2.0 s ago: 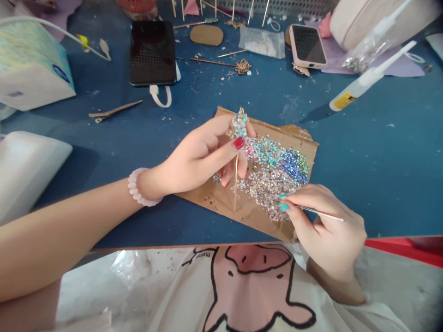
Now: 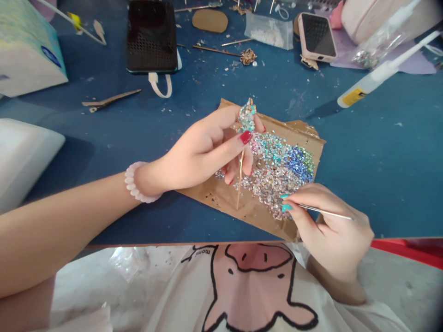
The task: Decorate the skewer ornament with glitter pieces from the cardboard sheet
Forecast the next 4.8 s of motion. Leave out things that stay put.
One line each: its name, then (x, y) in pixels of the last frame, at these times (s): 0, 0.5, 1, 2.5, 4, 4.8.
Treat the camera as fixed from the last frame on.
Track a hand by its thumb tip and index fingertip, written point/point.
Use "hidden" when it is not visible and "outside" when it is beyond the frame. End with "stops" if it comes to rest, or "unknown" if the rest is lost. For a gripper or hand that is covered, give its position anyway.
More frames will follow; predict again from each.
left hand: (250, 135)/(268, 137) (255, 142)/(286, 127) (254, 139)/(279, 132) (252, 135)/(285, 111) (253, 137)/(270, 133) (255, 138)/(288, 96)

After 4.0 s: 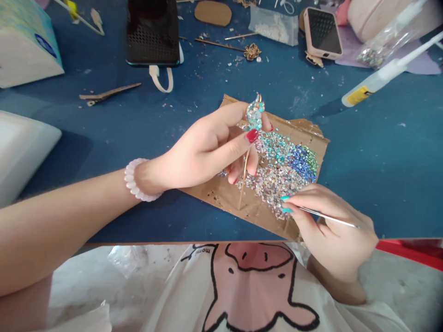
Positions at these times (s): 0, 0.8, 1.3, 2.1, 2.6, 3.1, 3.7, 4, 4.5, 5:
glitter-covered skewer ornament: (254, 119) (254, 119) (254, 120) (253, 116) (250, 111) (252, 116) (250, 112) (259, 129) (262, 182) (269, 161)
metal tweezers: (322, 215) (319, 210) (318, 209) (323, 220) (309, 224) (324, 228) (324, 178) (326, 188) (327, 181) (326, 181)
left hand: (259, 134)/(277, 130) (261, 135)/(297, 92) (264, 135)/(284, 130) (262, 134)/(301, 111) (257, 127)/(275, 126) (262, 134)/(274, 133) (257, 130)/(283, 122) (250, 140)/(287, 123) (248, 190)/(299, 189) (248, 173)/(310, 157)
right hand: (283, 202)/(285, 206) (281, 199)/(286, 204) (280, 199)/(285, 203) (281, 205)/(285, 209) (276, 214)/(279, 218) (285, 219)/(290, 223) (298, 184)/(295, 189) (296, 194)/(295, 198) (297, 183)/(296, 191) (294, 184)/(295, 190)

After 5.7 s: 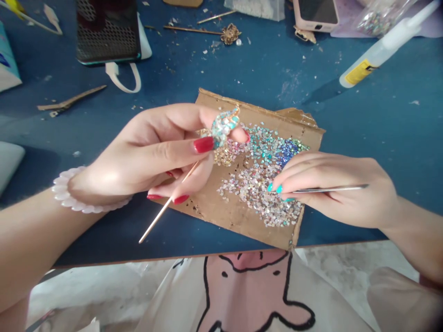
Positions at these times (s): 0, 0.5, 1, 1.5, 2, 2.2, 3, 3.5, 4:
glitter-covered skewer ornament: (221, 130) (223, 129) (223, 128) (227, 131) (206, 114) (189, 91) (201, 84) (169, 66) (199, 124)
metal tweezers: (320, 190) (321, 192) (328, 192) (305, 216) (327, 199) (321, 196) (315, 195) (316, 184) (327, 182)
left hand: (209, 146)/(258, 137) (212, 145)/(264, 140) (214, 147)/(267, 123) (216, 147)/(258, 139) (199, 126)/(234, 124) (189, 103)/(220, 99) (203, 102)/(220, 96) (178, 90)/(199, 74) (193, 144)/(227, 135)
right hand: (284, 192)/(283, 203) (284, 192)/(281, 205) (284, 195)/(284, 204) (272, 220)/(275, 227) (289, 198)/(286, 209) (287, 197)/(284, 207) (292, 202)/(287, 205) (288, 189)/(287, 195) (291, 185)/(292, 193)

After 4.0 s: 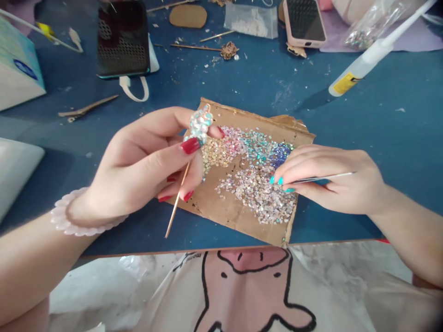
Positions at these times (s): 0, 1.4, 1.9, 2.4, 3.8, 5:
glitter-covered skewer ornament: (199, 127) (208, 133) (209, 134) (209, 133) (209, 135) (210, 137)
metal tweezers: (314, 179) (313, 183) (312, 187) (312, 184) (311, 184) (306, 185)
left hand: (194, 144)/(222, 136) (203, 147)/(229, 140) (202, 148)/(230, 137) (202, 148)/(226, 139) (207, 146)/(231, 140) (209, 150)/(227, 144)
right hand: (283, 183)/(283, 190) (281, 185)/(277, 194) (278, 189)/(277, 197) (278, 188)/(277, 198) (278, 187)/(278, 198) (280, 189)/(278, 195)

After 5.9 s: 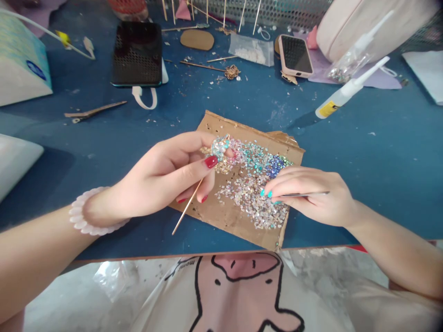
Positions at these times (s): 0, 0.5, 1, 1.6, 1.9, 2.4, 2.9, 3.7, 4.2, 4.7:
glitter-covered skewer ornament: (219, 148) (221, 150) (233, 192) (234, 204) (233, 204) (234, 206) (234, 206) (235, 205) (235, 205) (237, 210)
metal tweezers: (296, 195) (301, 200) (286, 225) (281, 222) (280, 222) (282, 219) (278, 221) (279, 221) (292, 221) (320, 221)
left hand: (217, 159)/(232, 156) (217, 160)/(233, 156) (222, 197)/(234, 212) (225, 213)/(233, 221) (225, 211)/(238, 219) (225, 214)/(231, 224) (226, 211)/(233, 223) (226, 210)/(236, 220) (226, 211)/(232, 223) (228, 215)/(236, 228)
right hand: (273, 197)/(272, 202) (273, 204)/(272, 208) (265, 226)/(263, 233) (255, 224)/(255, 228) (256, 225)/(255, 228) (259, 222)/(256, 225) (255, 224)/(252, 227) (255, 225)/(254, 228) (265, 227)/(261, 233) (289, 220)/(275, 229)

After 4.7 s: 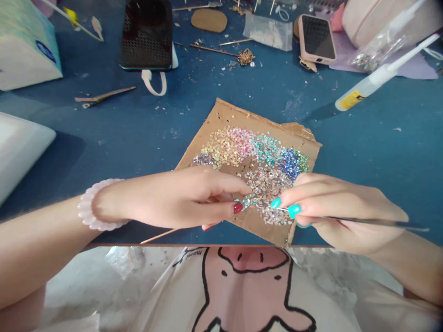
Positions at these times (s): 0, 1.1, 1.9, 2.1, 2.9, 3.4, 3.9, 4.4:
metal tweezers: (346, 219) (335, 229) (336, 230) (334, 229) (334, 229) (334, 227) (336, 228) (330, 227)
right hand: (307, 216)/(292, 225) (288, 211)/(283, 223) (287, 213)/(283, 223) (289, 215)/(283, 223) (286, 216)/(281, 223) (290, 212)/(283, 224) stops

